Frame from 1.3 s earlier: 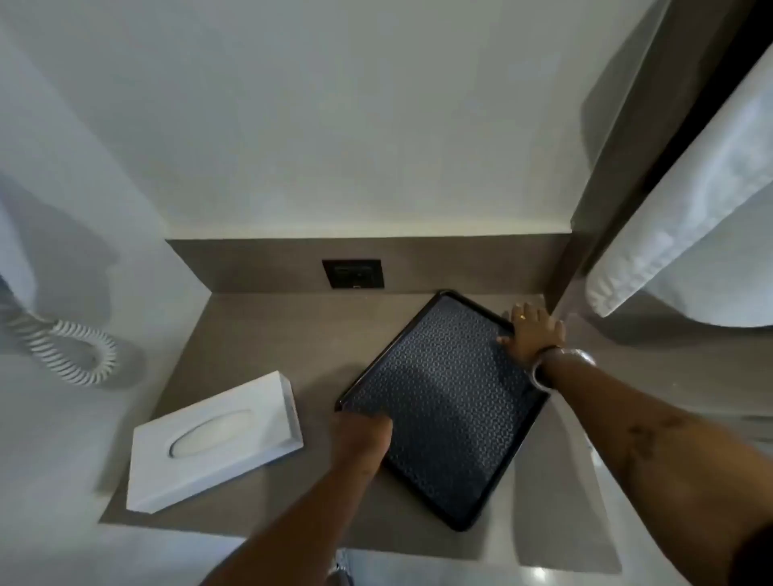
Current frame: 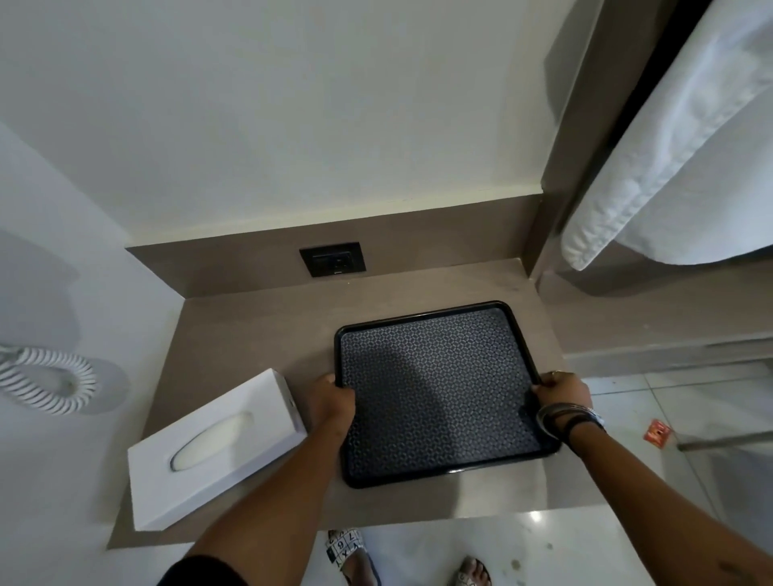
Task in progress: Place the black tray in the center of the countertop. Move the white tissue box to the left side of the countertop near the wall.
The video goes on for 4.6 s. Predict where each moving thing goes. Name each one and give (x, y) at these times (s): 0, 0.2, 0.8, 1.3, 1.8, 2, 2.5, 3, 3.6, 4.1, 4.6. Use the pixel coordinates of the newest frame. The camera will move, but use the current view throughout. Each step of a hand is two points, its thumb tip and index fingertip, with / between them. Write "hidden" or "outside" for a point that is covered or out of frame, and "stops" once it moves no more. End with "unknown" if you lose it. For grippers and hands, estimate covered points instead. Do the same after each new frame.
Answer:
black textured tray: (440, 391) (442, 390) (441, 387) (436, 376) (423, 330) stops
white tissue box: (215, 446) (215, 446) (215, 446) (215, 446) (215, 446) (215, 446) (215, 446) (215, 446) (212, 440) (189, 365) (185, 369)
left hand: (346, 389)/(354, 388) (347, 391)/(350, 388) (438, 525)/(413, 464) (445, 514)/(411, 455) (426, 443)/(399, 392) (421, 438)/(396, 387) (408, 426)/(378, 376) (278, 458)/(235, 375) (240, 475)/(228, 383) (231, 364)/(165, 330) (226, 357)/(158, 341)
right hand: (534, 391)/(534, 390) (535, 389)/(536, 386) (468, 511)/(482, 458) (460, 504)/(473, 452) (437, 433)/(452, 388) (434, 428)/(449, 383) (421, 441)/(436, 388) (324, 480)/(340, 428) (312, 484)/(334, 433) stops

